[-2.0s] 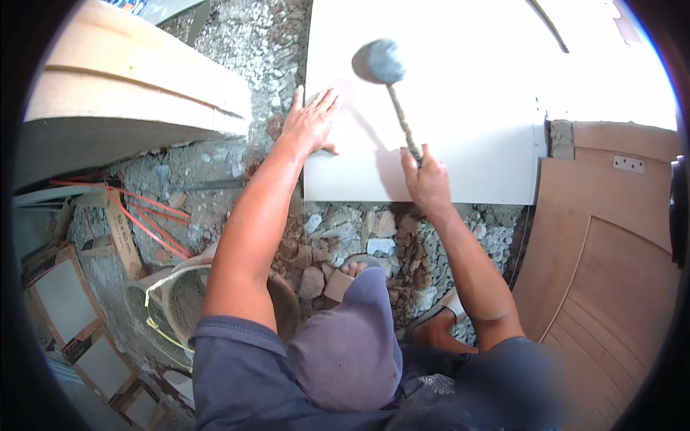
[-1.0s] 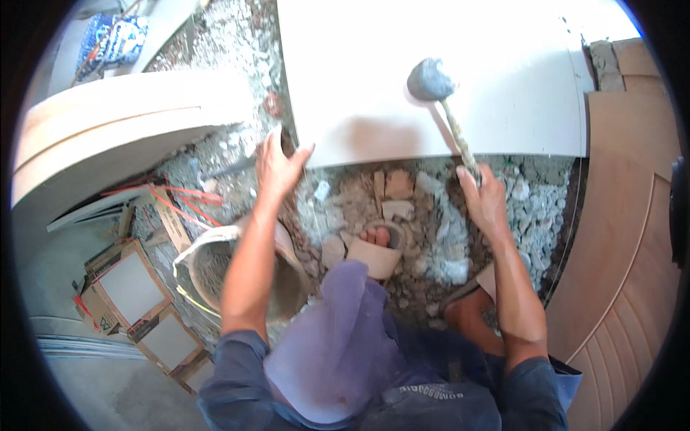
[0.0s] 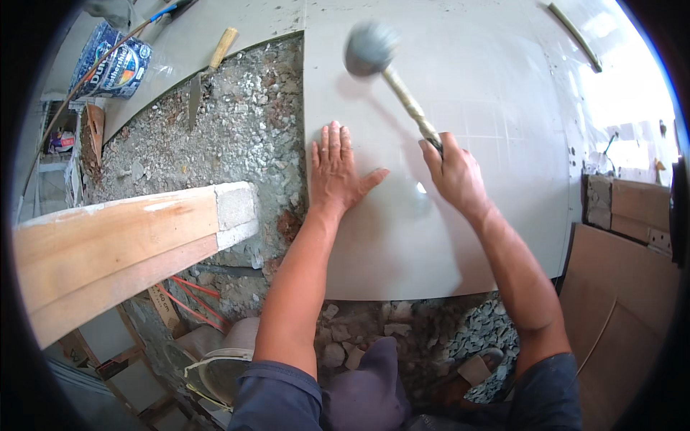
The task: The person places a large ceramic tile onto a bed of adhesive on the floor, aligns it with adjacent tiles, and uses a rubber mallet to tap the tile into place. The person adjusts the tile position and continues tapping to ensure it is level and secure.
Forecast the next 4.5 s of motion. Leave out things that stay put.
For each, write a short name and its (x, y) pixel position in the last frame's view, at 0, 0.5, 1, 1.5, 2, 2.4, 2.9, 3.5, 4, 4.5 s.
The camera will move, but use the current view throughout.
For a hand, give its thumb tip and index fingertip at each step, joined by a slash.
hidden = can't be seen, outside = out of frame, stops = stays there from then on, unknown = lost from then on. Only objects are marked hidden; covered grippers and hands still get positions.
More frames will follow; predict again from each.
rubber mallet with wooden handle: (389, 74) (391, 85) (416, 44) (440, 90) (463, 267) (461, 270) (461, 270) (500, 340) hidden (638, 230)
left hand: (386, 174)/(341, 128) (386, 172)/(340, 127) (382, 168)/(335, 125) (389, 148)/(353, 103) (386, 131)/(370, 113) (545, 266)/(554, 243) (545, 255)/(555, 238) (546, 258)/(553, 239) (551, 260)/(557, 241) (550, 261)/(557, 245)
right hand: (422, 144)/(439, 147) (423, 140)/(443, 153) (455, 130)/(467, 143) (464, 168)/(478, 180) (486, 321)/(497, 314) (523, 334)/(528, 325) (477, 311)/(493, 295) (486, 373)/(497, 364) unknown

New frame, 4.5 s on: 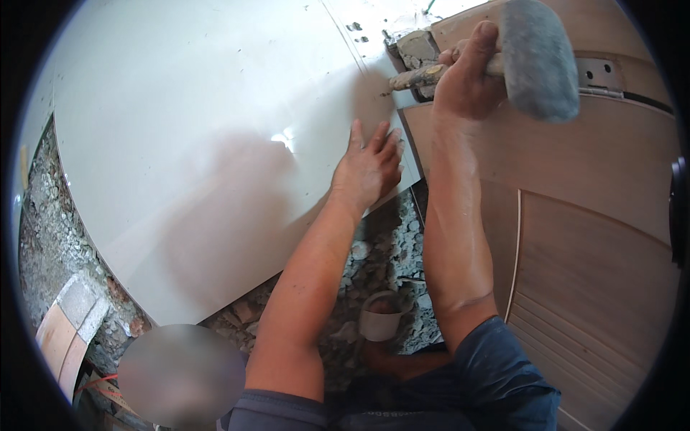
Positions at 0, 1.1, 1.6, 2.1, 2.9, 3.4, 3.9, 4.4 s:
rubber mallet with wooden handle: (502, 65) (496, 85) (498, 72) (513, 82) (578, 169) (562, 115) (488, 70) (438, 268)
left hand: (398, 169)/(398, 145) (399, 166)/(400, 144) (399, 166)/(401, 142) (403, 171)/(407, 149) (396, 170)/(408, 146) (396, 170)/(401, 147) (398, 171)/(402, 149) (214, 215)/(196, 176)
right hand: (504, 20)/(482, 40) (492, 38)/(465, 53) (468, 40)/(480, 46) (505, 41)/(471, 60) (598, 108)/(559, 109) (568, 45)/(537, 66) (482, 15)/(468, 44) (411, 242)/(411, 245)

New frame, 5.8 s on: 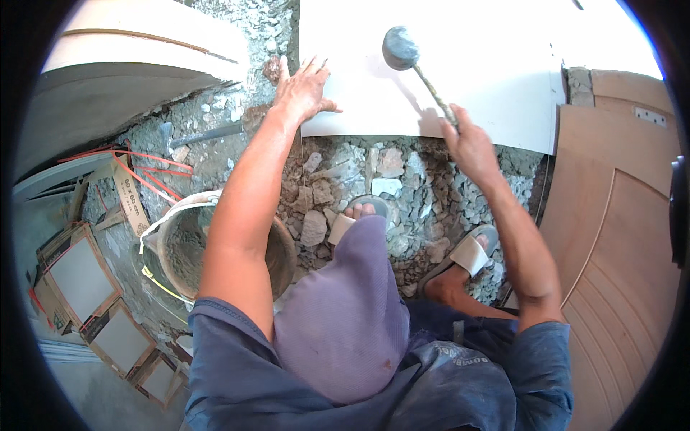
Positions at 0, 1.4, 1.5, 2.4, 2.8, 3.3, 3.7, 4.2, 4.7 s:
rubber mallet with wooden handle: (416, 69) (432, 223) (432, 223) (441, 223) stops
small stone fragment: hidden hidden hidden (328, 178) (330, 187) (337, 196) (334, 196) (334, 198) hidden
left hand: (338, 110)/(328, 63) (300, 162)/(295, 154) (300, 165)/(295, 156) (330, 182)/(327, 167) (331, 192)/(330, 177) (336, 201)/(335, 187) (334, 202)/(333, 189) (333, 203)/(332, 189) (369, 202)/(358, 188)
right hand: (441, 124)/(450, 115) (446, 247)/(456, 242) (446, 247)/(457, 242) (532, 192)/(540, 186) (523, 186)/(537, 183) (532, 183)/(545, 181) (525, 152)/(548, 149) (527, 144)/(554, 150) (487, 201)/(504, 185)

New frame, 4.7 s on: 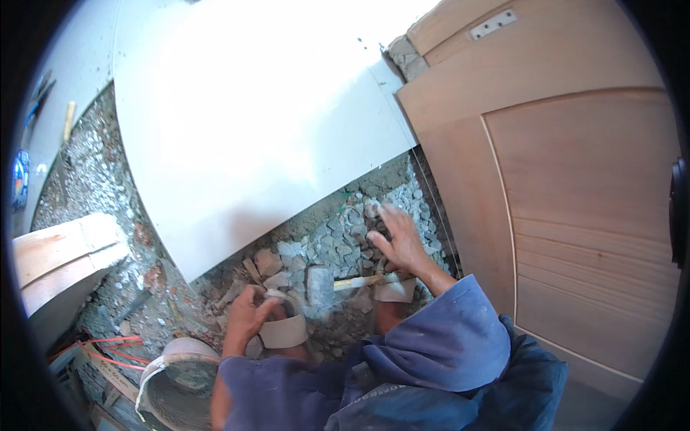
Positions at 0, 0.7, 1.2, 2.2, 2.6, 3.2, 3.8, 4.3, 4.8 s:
left hand: (273, 302)/(260, 294) (184, 315)/(185, 308) (187, 297)/(180, 279) (229, 220)/(206, 195) (207, 175)/(178, 162) (149, 144)/(126, 157) (157, 69)/(136, 66) (153, 62)/(130, 65) (180, 157)/(147, 148)

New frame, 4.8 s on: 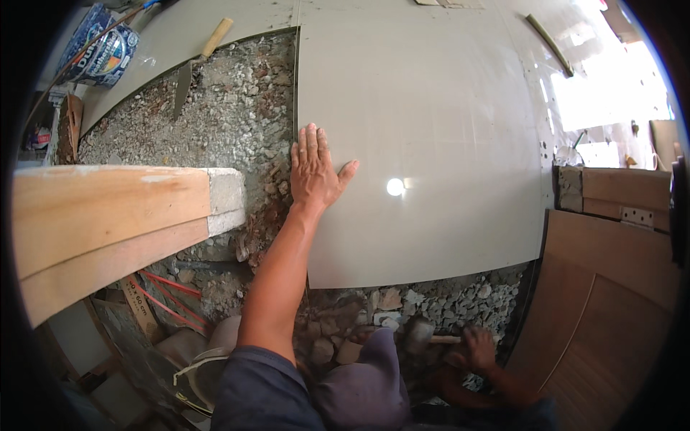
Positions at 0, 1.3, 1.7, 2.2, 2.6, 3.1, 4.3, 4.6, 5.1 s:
rubber mallet with wooden handle: (437, 339) (394, 17) (389, 43) (395, 59) (365, 54) (384, 21) (383, 30) (404, 44) (417, 44)
right hand: (456, 353)/(466, 332) (396, 90)/(413, 103) (397, 119)/(414, 126) (407, 145)/(421, 151) (385, 96)/(402, 109) (379, 79)/(396, 93) (395, 73)/(410, 89) (419, 100)/(433, 116) (418, 114)/(431, 128)

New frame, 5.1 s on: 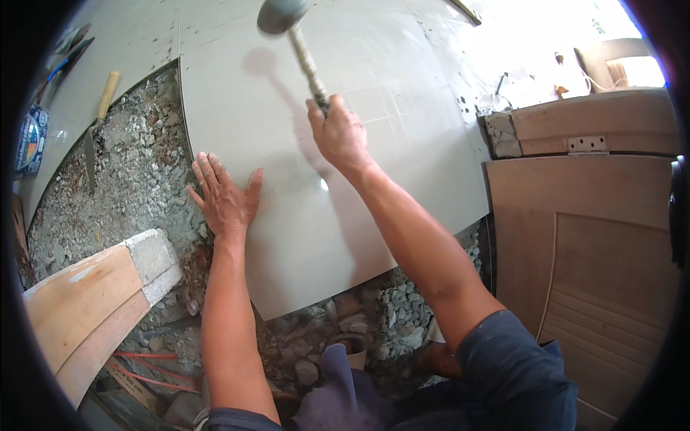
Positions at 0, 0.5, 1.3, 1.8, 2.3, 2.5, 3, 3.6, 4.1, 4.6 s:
rubber mallet with wooden handle: (295, 38) (269, 27) (324, 66) (335, 67) (335, 69) (333, 68) (376, 237) (419, 215) (481, 201) (425, 203)
left hand: (260, 171)/(207, 156) (262, 173)/(209, 156) (266, 164)/(218, 144) (240, 51)/(208, 37) (240, 67)/(206, 53) (265, 133)/(230, 106) (308, 285)/(261, 252) (308, 283)/(251, 254) unknown
right hand: (312, 111)/(330, 121) (292, 90)/(308, 98) (347, 119)/(367, 128) (357, 122)/(373, 133) (354, 119)/(370, 129) (356, 126)/(371, 134) (397, 290)/(403, 284) (421, 273)/(424, 271) (464, 245)/(464, 247) (427, 257)/(429, 259)

